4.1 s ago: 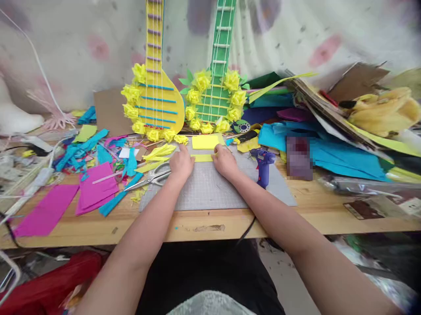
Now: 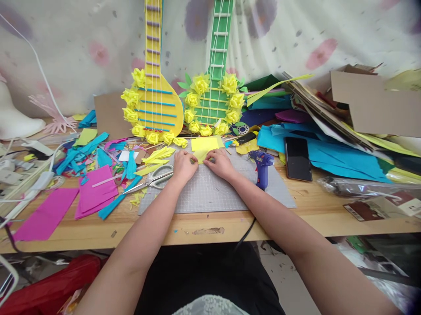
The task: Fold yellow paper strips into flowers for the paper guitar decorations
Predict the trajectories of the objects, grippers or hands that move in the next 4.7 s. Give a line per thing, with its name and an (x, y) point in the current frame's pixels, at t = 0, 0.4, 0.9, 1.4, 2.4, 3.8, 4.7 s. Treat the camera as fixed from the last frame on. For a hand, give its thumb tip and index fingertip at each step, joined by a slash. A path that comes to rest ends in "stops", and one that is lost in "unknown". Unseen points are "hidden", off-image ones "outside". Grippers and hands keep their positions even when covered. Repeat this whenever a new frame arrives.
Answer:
yellow paper piece: (201, 157) (201, 157) (201, 155) (203, 156) (202, 144) (203, 156) (202, 154)
left hand: (196, 162)/(197, 162) (195, 162)/(196, 161) (197, 161)/(196, 162) (198, 162)/(201, 161) (190, 162)/(193, 145) (200, 160)/(202, 156) (200, 158)/(197, 147)
right hand: (205, 161)/(206, 162) (205, 159)/(206, 163) (204, 160)/(206, 161) (212, 158)/(207, 153) (215, 154)/(213, 146) (214, 163)/(205, 154) (207, 161)/(205, 155)

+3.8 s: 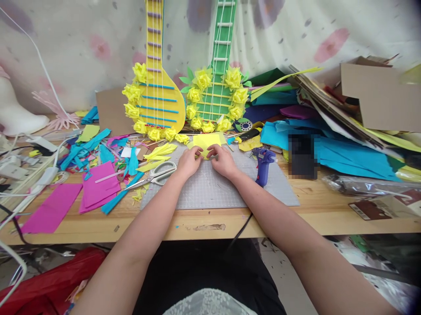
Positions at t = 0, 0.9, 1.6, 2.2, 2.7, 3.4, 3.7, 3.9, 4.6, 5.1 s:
yellow paper piece: (204, 152) (204, 150) (203, 151) (203, 152) (203, 152) (202, 152) (201, 151) (201, 152) (201, 155) (195, 150)
left hand: (202, 157)/(203, 152) (201, 155)/(199, 143) (201, 155)/(201, 147) (202, 155)/(201, 155) (200, 157)/(202, 156) (189, 154)/(193, 146) (188, 154)/(193, 146) (189, 154)/(193, 146) (195, 150)/(191, 137) (193, 146)/(192, 146)
right hand: (215, 160)/(206, 151) (209, 158)/(206, 152) (208, 157)/(205, 153) (208, 159)/(205, 156) (209, 159)/(205, 155) (215, 155)/(212, 149) (210, 155)/(207, 145) (212, 153)/(209, 143) (210, 156)/(206, 139) (202, 157)/(196, 155)

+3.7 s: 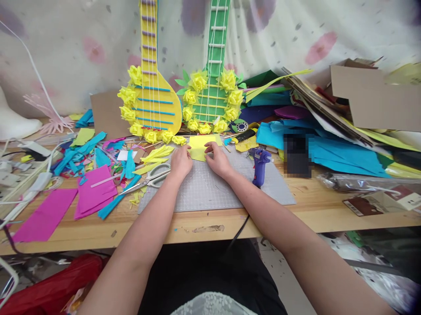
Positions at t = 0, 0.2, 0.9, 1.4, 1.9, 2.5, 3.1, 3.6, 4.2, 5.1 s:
left hand: (186, 156)/(191, 148) (186, 156)/(191, 148) (192, 152)/(188, 139) (191, 148)/(190, 148) (188, 157)/(193, 152) (192, 160)/(195, 162) (196, 159)/(194, 162) (198, 158)/(198, 159) (185, 161)/(194, 154) (193, 157)/(192, 158)
right hand: (208, 157)/(204, 147) (209, 155)/(206, 145) (207, 158)/(203, 141) (200, 159)/(194, 157) (208, 158)/(203, 160) (202, 158)/(202, 160) (202, 157)/(203, 159) (206, 156)/(202, 153) (209, 155)/(202, 152) (206, 157)/(202, 155)

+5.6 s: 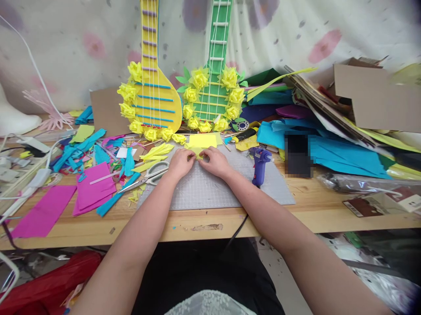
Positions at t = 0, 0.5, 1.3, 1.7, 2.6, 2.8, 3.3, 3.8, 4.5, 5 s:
left hand: (194, 157)/(195, 158) (193, 156)/(195, 153) (197, 158)/(196, 156) (180, 157)/(191, 152) (190, 155)/(193, 155) (190, 156)/(193, 156) (192, 158)/(195, 153) (192, 155)/(193, 149) (191, 156)/(195, 155) (196, 156)/(196, 157)
right hand: (200, 160)/(200, 156) (201, 158)/(201, 156) (203, 156)/(200, 155) (204, 156)/(200, 156) (206, 158)/(202, 153) (207, 158)/(204, 145) (208, 160)/(203, 153) (205, 156)/(203, 149) (205, 155)/(204, 156) (205, 157)/(203, 156)

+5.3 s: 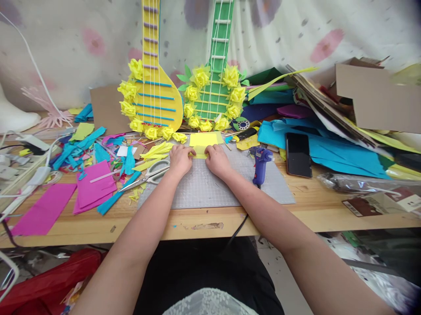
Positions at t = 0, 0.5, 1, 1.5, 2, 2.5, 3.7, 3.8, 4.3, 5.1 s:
yellow paper piece: (200, 153) (200, 152) (202, 155) (202, 143) (199, 151) (202, 152) (202, 152) stops
left hand: (191, 157)/(195, 155) (193, 147)/(196, 141) (202, 153)/(209, 147) (198, 146)/(197, 139) (194, 158)/(196, 146) (194, 153)/(193, 145) (195, 154)/(199, 155) (196, 154)/(199, 155) (191, 156)/(197, 155) (193, 155)/(196, 154)
right hand: (211, 157)/(205, 154) (212, 155)/(207, 151) (222, 153)/(216, 145) (212, 152)/(209, 145) (212, 155)/(205, 152) (208, 154)/(207, 148) (208, 152)/(206, 153) (206, 152)/(206, 153) (213, 155)/(207, 153) (210, 155)/(206, 154)

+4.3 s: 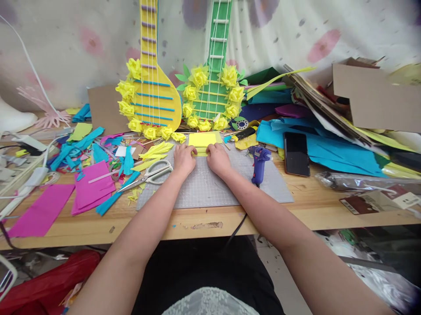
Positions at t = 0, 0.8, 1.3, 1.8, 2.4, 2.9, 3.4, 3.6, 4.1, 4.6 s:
left hand: (190, 155)/(196, 155) (192, 155)/(195, 154) (196, 155)/(195, 153) (200, 151)/(196, 147) (199, 151)/(193, 149) (201, 151)/(194, 149) (199, 150)/(194, 147) (202, 150)/(195, 145) (199, 148)/(194, 144) (197, 150)/(189, 144)
right hand: (212, 154)/(206, 153) (209, 155)/(205, 154) (205, 155)/(206, 154) (204, 151)/(207, 147) (204, 149)/(208, 146) (205, 148)/(208, 145) (205, 148)/(208, 144) (203, 148)/(207, 145) (203, 149)/(209, 145) (207, 146)/(214, 142)

